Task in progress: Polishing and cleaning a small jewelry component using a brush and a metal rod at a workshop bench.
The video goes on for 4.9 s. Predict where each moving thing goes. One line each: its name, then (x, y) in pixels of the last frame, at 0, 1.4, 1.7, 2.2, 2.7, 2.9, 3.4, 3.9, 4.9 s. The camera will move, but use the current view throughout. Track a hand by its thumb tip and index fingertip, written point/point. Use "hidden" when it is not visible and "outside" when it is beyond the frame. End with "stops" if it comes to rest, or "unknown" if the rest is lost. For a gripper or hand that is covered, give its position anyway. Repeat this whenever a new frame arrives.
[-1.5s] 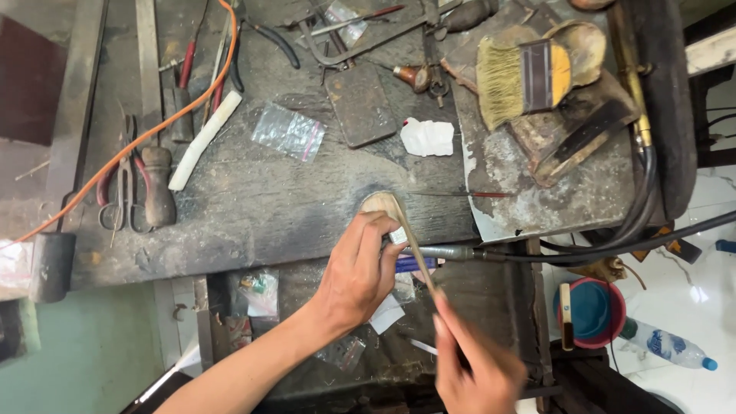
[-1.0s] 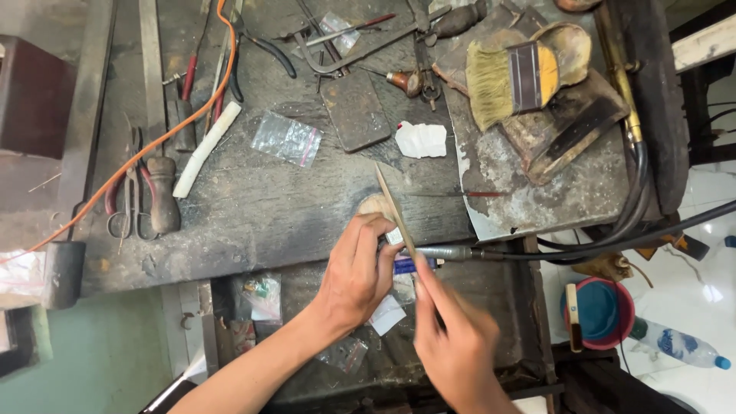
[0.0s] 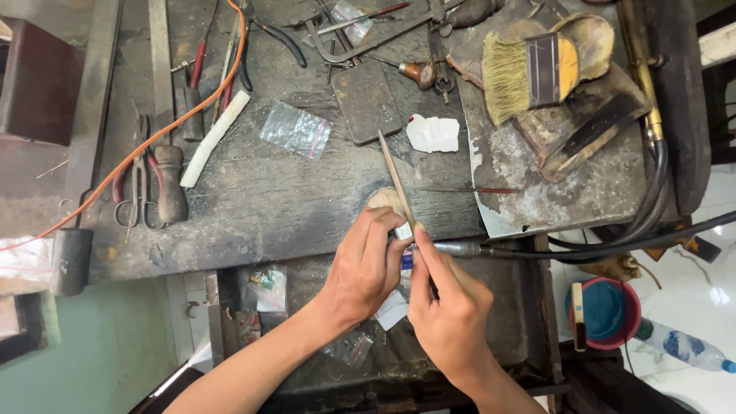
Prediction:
long metal hand file: (404, 199) (443, 241) (442, 243) (416, 184) (420, 193) (426, 205) (408, 168) (403, 159) (429, 215)
small silver jewelry piece: (404, 231) (411, 201) stops
left hand: (391, 231)/(399, 225) (405, 199)/(423, 195) (405, 201)/(418, 195) (408, 203)/(419, 200) stops
right hand: (417, 255)/(418, 231) (454, 284)/(459, 258) (454, 286)/(457, 263) (432, 233)/(427, 210) (432, 243)/(429, 224) (433, 256)/(434, 229) (427, 229)/(421, 203) (426, 216)/(416, 197) (444, 268)/(445, 238)

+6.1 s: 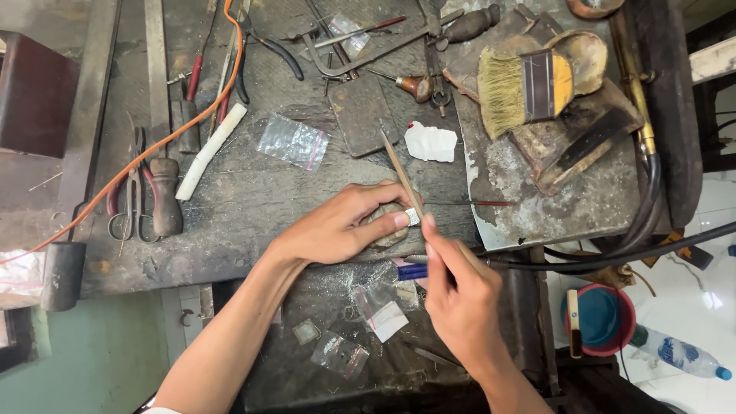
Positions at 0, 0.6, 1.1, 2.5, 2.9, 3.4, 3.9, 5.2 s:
long metal hand file: (409, 191) (411, 193) (409, 191) (449, 234) (438, 241) (437, 252) (406, 183) (429, 233)
left hand: (409, 220)/(418, 218) (407, 218)/(418, 219) (407, 218)/(416, 219) (429, 226)/(418, 205) (415, 225)/(411, 207) (405, 219)/(411, 214) stops
right hand: (430, 249)/(425, 223) (425, 255)/(424, 228) (428, 251)/(423, 234) (458, 292)/(465, 261) (454, 292)/(458, 267) (449, 298)/(454, 276) (425, 245)/(423, 227) (445, 288)/(448, 263)

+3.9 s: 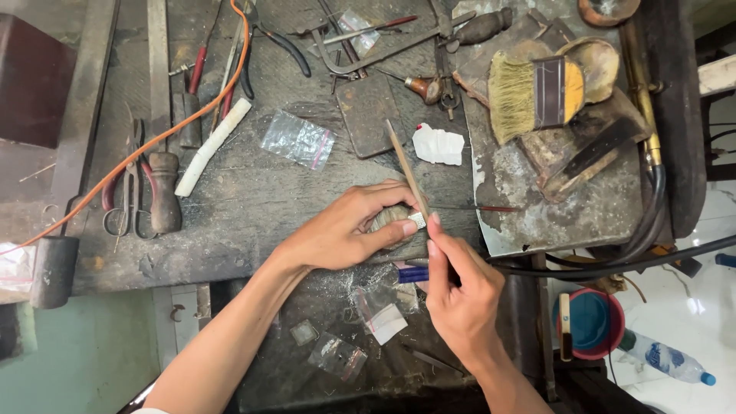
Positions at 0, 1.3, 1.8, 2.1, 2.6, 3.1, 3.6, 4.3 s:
long metal hand file: (413, 184) (434, 235) (423, 210) (436, 241) (440, 251) (443, 265) (452, 282) (433, 232)
right hand: (430, 248)/(428, 229) (448, 291)/(453, 267) (439, 268)/(442, 242) (446, 290)/(451, 267) (448, 296)/(453, 278) (449, 305)/(456, 286) (458, 320)/(463, 302) (445, 282)/(450, 259)

